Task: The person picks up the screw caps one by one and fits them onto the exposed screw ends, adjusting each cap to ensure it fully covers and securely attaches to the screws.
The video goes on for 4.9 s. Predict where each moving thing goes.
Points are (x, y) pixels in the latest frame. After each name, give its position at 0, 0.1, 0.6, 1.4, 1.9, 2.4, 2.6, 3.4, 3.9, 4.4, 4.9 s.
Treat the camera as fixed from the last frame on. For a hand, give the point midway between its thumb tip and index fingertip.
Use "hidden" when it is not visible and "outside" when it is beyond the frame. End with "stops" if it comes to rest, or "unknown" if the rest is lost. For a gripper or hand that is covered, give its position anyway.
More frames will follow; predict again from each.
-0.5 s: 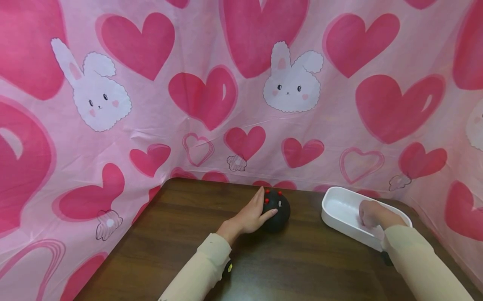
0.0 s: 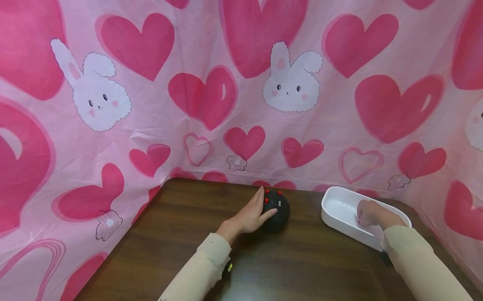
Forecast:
small red screw cap: hidden hidden hidden hidden hidden hidden hidden hidden (325, 187) (316, 186) (309, 186)

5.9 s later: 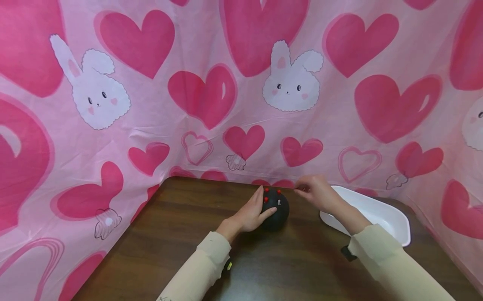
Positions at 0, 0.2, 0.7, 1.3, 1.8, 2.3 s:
small red screw cap: (294, 189) (291, 191) (285, 193) (281, 195) (279, 198) (279, 200)
right hand: (294, 193) (291, 195) (286, 196) (281, 197) (279, 200) (278, 202)

